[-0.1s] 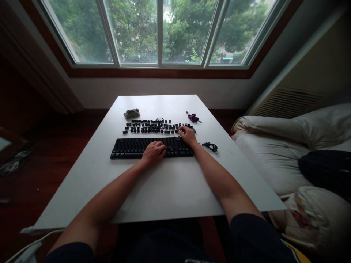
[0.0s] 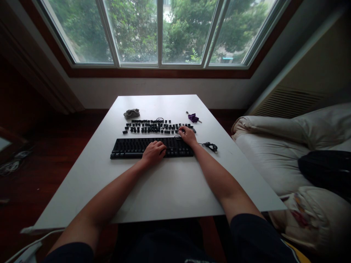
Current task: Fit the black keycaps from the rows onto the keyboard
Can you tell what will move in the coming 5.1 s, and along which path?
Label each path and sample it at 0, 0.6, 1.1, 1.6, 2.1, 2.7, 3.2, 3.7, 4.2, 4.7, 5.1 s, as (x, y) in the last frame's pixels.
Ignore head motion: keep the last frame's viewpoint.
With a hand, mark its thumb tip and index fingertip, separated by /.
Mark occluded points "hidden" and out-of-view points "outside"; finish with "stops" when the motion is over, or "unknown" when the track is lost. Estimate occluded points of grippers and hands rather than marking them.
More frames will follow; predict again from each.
right hand: (180, 132)/(179, 131) (180, 132)/(179, 131) (180, 132)/(179, 131) (180, 132)/(179, 131) (180, 131)/(179, 131) (180, 131)/(179, 131) (180, 131)/(179, 131) (180, 132)/(179, 131) (180, 131)/(179, 131) (184, 128)/(184, 125) (186, 124)/(184, 124)

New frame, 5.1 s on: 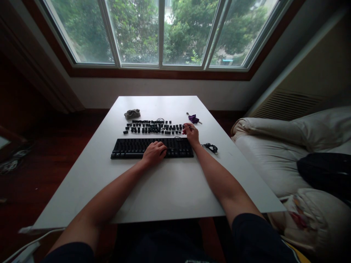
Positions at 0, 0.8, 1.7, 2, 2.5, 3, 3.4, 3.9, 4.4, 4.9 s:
black keyboard: (152, 148) (153, 148) (158, 147) (163, 145) stops
wire keycap puller: (188, 129) (188, 128) (190, 123) (187, 124) (173, 126) (141, 132) (135, 132) (134, 135) (134, 140) (133, 143)
left hand: (166, 151)/(167, 150) (166, 153)/(167, 151) (170, 156)/(175, 149) (173, 155)/(179, 148) (140, 138)/(142, 138) (128, 142)/(130, 140) (129, 145)/(128, 146) (128, 149)/(127, 149) stops
right hand: (187, 125)/(185, 125) (191, 122)/(187, 128) (189, 121)/(187, 121) (187, 122)/(185, 122) (173, 125)/(173, 125) (138, 134)/(140, 134) (136, 133)/(133, 133) (137, 133)/(136, 131) (134, 134)/(136, 139) (130, 137)/(134, 143)

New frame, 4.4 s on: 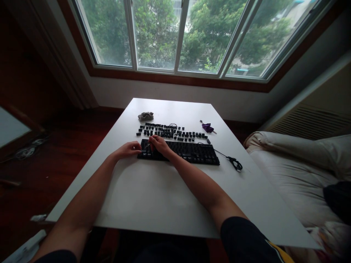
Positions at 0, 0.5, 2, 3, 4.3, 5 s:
black keycap: hidden hidden (143, 151) (141, 149) (140, 144) (140, 136)
left hand: (142, 152)/(140, 151) (143, 152)/(141, 151) (143, 152)/(141, 151) (143, 151)/(140, 151) (140, 144)/(140, 144) (138, 138)/(138, 136)
right hand: (150, 138)/(150, 142) (144, 140)/(147, 146) (142, 139)/(145, 147) (141, 147)/(144, 148) (152, 140)/(150, 143) (149, 140)/(150, 141)

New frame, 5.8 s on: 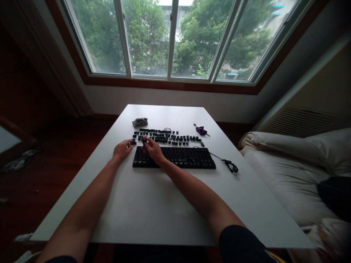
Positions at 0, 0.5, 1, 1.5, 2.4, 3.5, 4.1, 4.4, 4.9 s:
wire keycap puller: (144, 142) (146, 143) (144, 145) (142, 149) (148, 147) (151, 144) (152, 145) (150, 151) (160, 157)
black keycap: hidden hidden hidden hidden hidden (148, 147) (139, 143) (134, 143) (135, 143)
left hand: (133, 146)/(133, 142) (132, 146)/(133, 141) (142, 150)/(143, 148) (141, 152)/(144, 150) (143, 151)/(145, 150) (145, 148)/(148, 147) (140, 144)/(143, 142) (136, 144)/(137, 139) (137, 143)/(139, 140)
right hand: (145, 144)/(142, 139) (148, 142)/(146, 138) (144, 145)/(145, 145) (141, 154)/(142, 152) (148, 142)/(148, 149) (151, 139)/(150, 144) (152, 138)/(150, 144) (150, 142)/(149, 149) (160, 149)/(158, 157)

